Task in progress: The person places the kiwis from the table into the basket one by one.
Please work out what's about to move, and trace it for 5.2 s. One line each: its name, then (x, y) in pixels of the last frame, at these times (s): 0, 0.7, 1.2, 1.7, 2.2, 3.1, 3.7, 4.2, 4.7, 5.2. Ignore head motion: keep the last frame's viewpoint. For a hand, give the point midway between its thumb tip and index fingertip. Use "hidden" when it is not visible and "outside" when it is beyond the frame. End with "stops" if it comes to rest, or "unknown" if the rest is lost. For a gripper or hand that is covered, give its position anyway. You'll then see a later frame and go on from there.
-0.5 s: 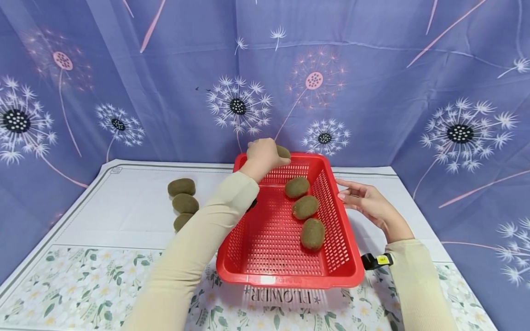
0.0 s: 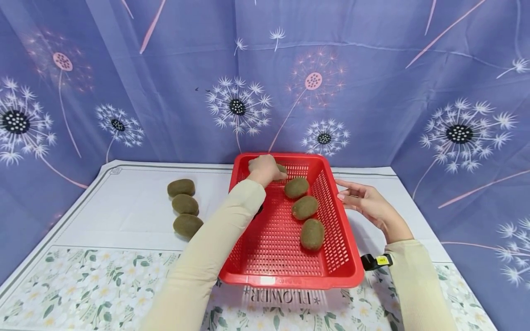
brown kiwi: (278, 170) (276, 183) (275, 186) stops
brown kiwi: (181, 188) (181, 188) (181, 188) (181, 188) (181, 188) (181, 188) (184, 187) (185, 186) (189, 175) (202, 163)
left hand: (282, 173) (280, 184) (275, 178) (276, 164) (260, 145) (183, 169) (185, 188) (185, 188) (190, 179) (205, 167)

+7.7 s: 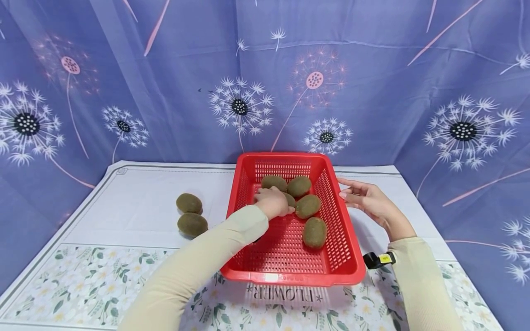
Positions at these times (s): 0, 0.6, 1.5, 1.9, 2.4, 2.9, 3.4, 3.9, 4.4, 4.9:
brown kiwi: (189, 204) (189, 204) (189, 204) (189, 204) (192, 202) (193, 202) (196, 191) (218, 178) (252, 202) (267, 229)
left hand: (285, 200) (286, 192) (260, 158) (210, 179) (192, 204) (194, 207) (200, 197) (221, 181) (256, 205) (270, 229)

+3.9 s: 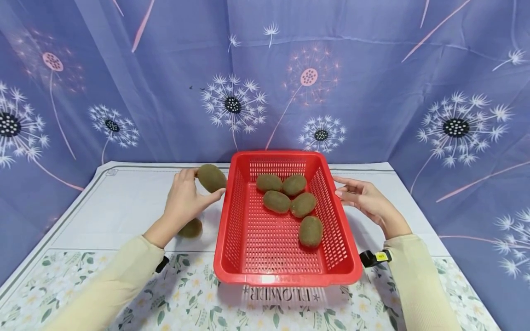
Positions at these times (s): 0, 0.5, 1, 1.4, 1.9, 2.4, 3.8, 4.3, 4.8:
brown kiwi: (211, 178) (247, 203) (262, 229) (260, 242) (259, 248) stops
left hand: (214, 181) (251, 206) (266, 230) (263, 243) (263, 247) (263, 235) (189, 227) (189, 230) (193, 227)

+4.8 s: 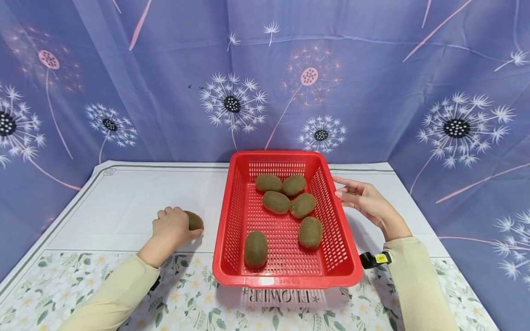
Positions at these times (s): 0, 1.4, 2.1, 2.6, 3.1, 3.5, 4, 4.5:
brown kiwi: (191, 222) (231, 182) (268, 199) (276, 211) (272, 218) (270, 218) (267, 222) (268, 223)
left hand: (191, 227) (234, 183) (269, 204) (276, 215) (273, 221) (272, 221) (268, 226) (271, 222)

